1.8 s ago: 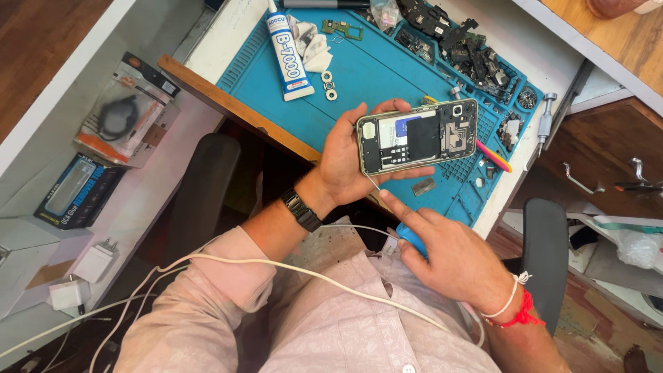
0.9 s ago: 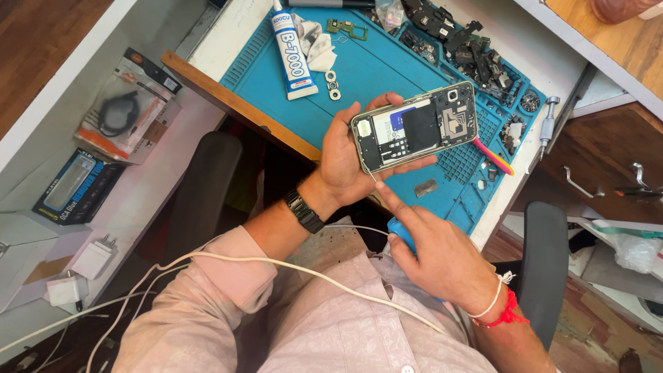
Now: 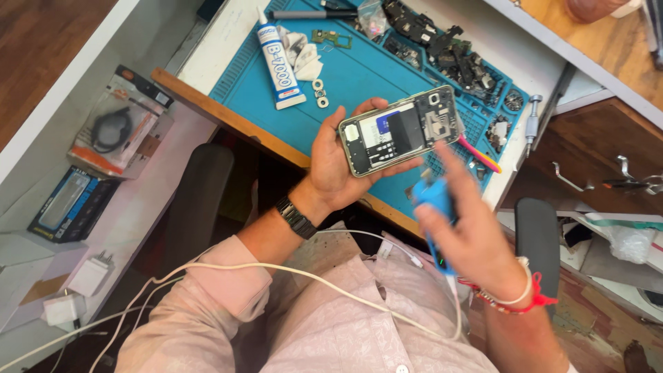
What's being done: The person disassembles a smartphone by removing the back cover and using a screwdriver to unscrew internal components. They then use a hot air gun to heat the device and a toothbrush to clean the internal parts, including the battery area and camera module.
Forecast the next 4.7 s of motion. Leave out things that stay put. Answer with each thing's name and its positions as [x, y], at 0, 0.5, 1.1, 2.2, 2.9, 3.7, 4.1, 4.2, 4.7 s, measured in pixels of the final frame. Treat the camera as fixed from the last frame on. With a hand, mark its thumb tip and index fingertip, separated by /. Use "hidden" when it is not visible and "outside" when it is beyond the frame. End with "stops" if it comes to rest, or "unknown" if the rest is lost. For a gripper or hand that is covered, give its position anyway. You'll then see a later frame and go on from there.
smartphone with back cover removed: [400, 131] [412, 160] [406, 147] [412, 151] [421, 153] [416, 158] [417, 158] [413, 154] [418, 160]
blue corded rotary tool: [436, 212] outside [335, 70] stops
small flat metal blade: [414, 190] [414, 190] [414, 190] [462, 163] hidden hidden hidden hidden hidden
left hand: [343, 105]/[386, 105] [374, 117]/[413, 132] [354, 111]/[397, 118] [358, 110]/[405, 119] [357, 116]/[402, 123] [358, 118]/[402, 125] [357, 116]/[400, 129] stops
right hand: [422, 207]/[437, 142] outside [438, 36]/[435, 39] [450, 172]/[449, 149] [374, 144]/[377, 134] [369, 145]/[369, 134] [369, 149]/[369, 136] [365, 164]/[362, 152] [369, 158]/[367, 146]

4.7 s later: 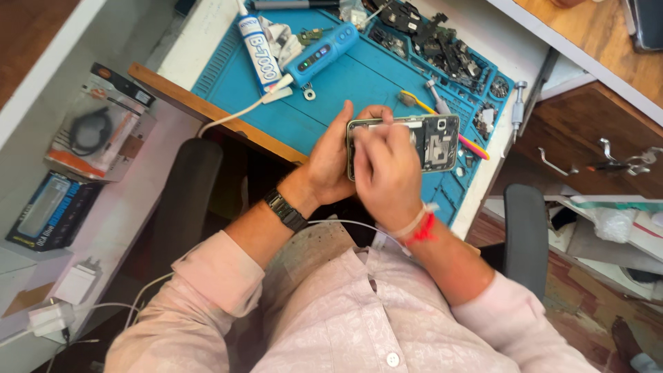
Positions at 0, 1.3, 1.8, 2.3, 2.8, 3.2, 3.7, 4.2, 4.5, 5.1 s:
smartphone with back cover removed: [408, 144] [399, 143] [395, 146] [396, 139] [396, 140] [397, 137] [401, 135] [397, 144] stops
small flat metal blade: hidden hidden hidden hidden hidden hidden hidden hidden [412, 201] [419, 260]
left hand: [345, 99]/[385, 116] [344, 99]/[378, 121] [345, 98]/[379, 124] [343, 98]/[378, 119] [341, 97]/[384, 111] [341, 98]/[382, 111] [341, 100]/[384, 109] [342, 98]/[383, 116] [343, 100]/[388, 118] [334, 90]/[392, 115]
right hand: [358, 145]/[356, 133] [358, 168]/[352, 156] [359, 184]/[348, 173] [353, 160]/[351, 151] [353, 166]/[348, 154] [352, 158]/[349, 147] [351, 131]/[352, 118] [365, 189]/[354, 179] [410, 211]/[404, 188] [398, 261]/[403, 252]

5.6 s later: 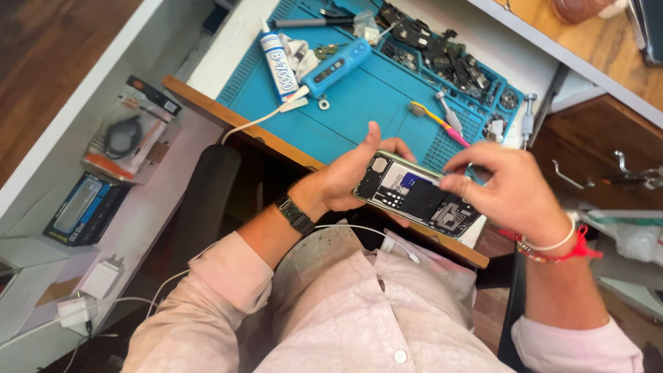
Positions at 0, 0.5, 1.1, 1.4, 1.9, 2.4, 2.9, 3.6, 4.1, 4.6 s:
smartphone with back cover removed: [418, 194] [455, 206] [467, 212] [496, 193] [523, 163] [354, 144] [283, 98] [367, 136] [385, 164] [386, 169]
small flat metal blade: hidden hidden hidden hidden hidden hidden hidden [507, 154] [536, 164] [515, 197]
left hand: [371, 123]/[412, 163] [412, 162]/[418, 166] [409, 184]/[417, 179] [434, 261]/[433, 254] [407, 217]/[429, 183] [298, 102]/[375, 101] [221, 70]/[299, 82] [337, 90]/[378, 78] [355, 107]/[396, 105] [358, 109]/[402, 109]
right hand: [442, 186]/[448, 172] [473, 204]/[475, 206] [494, 220]/[502, 217] [529, 203]/[531, 199] [560, 176]/[556, 181] [490, 149]/[486, 145] [519, 114]/[515, 109] [502, 159]/[496, 144] [520, 181]/[516, 169] [503, 192]/[509, 190]

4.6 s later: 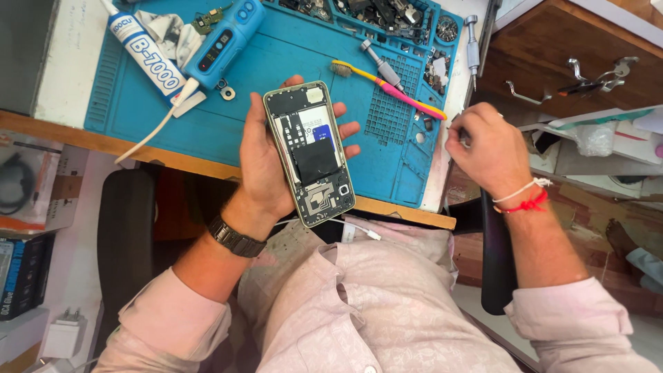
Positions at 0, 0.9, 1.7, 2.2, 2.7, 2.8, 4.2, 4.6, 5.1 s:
smartphone with back cover removed: [309, 153] [309, 163] [309, 169] [304, 167] [305, 167] [305, 166] [298, 144] [308, 151] [302, 143]
left hand: [250, 94]/[306, 77] [253, 103]/[309, 84] [257, 104]/[310, 93] [260, 104]/[313, 98] [255, 103]/[303, 93] [255, 102]/[304, 92] [251, 82]/[297, 77] [256, 82]/[301, 79] [249, 83]/[296, 74]
right hand: [450, 135]/[456, 131] [298, 115]/[294, 102] [281, 118]/[275, 107] [277, 120]/[271, 109] [281, 144]/[271, 130] [282, 145]/[273, 131] [270, 137]/[263, 125] [275, 137]/[269, 125] [285, 149]/[276, 140]

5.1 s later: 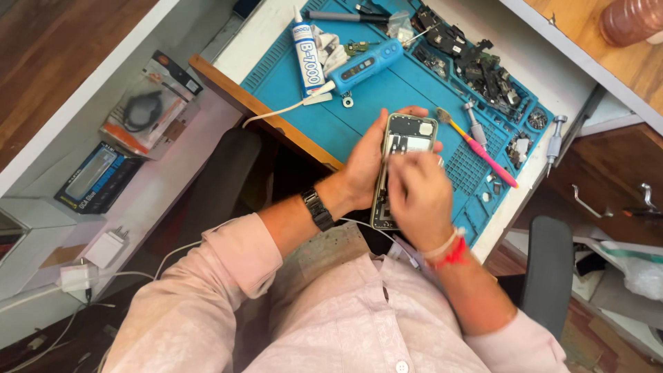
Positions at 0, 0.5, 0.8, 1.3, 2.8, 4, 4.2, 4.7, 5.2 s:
left hand: [383, 108]/[424, 115] [379, 107]/[422, 112] [377, 107]/[421, 113] [380, 109]/[423, 114] [367, 99]/[409, 102] stops
right hand: [393, 168]/[391, 158] [390, 177]/[389, 166] [386, 192]/[385, 180] [389, 181]/[390, 171] [384, 203]/[383, 192] [385, 209]/[383, 198] [386, 213]/[384, 201] stops

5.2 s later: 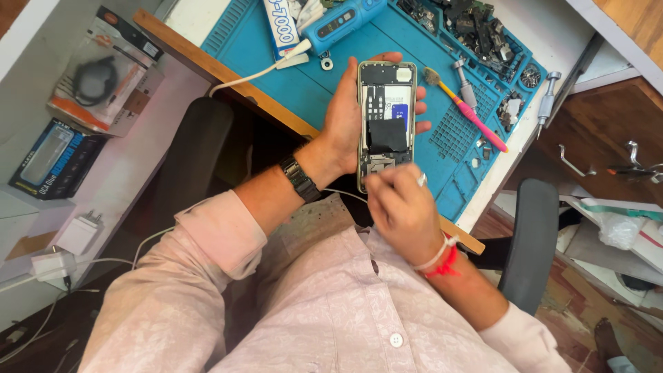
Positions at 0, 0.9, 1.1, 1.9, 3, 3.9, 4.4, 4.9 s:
smartphone with back cover removed: [386, 127] [390, 129] [390, 130] [387, 139] [394, 141] [388, 138] [390, 137] [396, 145]
small flat metal blade: hidden hidden hidden hidden [423, 234] [436, 161] [442, 127] hidden
pink and yellow toothbrush: [465, 109] [465, 109] [465, 109] [465, 109] [465, 109] [465, 109] [470, 101] [492, 93]
left hand: [350, 57]/[402, 58] [355, 61]/[405, 62] [356, 61]/[405, 62] [365, 64]/[412, 71] [371, 62]/[428, 71] [362, 62]/[414, 67] [359, 62]/[414, 64] [380, 70]/[434, 71]
right hand: [371, 187]/[367, 174] [372, 165]/[370, 152] [372, 166]/[370, 154] [377, 119]/[379, 109] [418, 245]/[410, 235] [475, 213]/[465, 198] [468, 104]/[473, 92] [486, 96]/[495, 83]

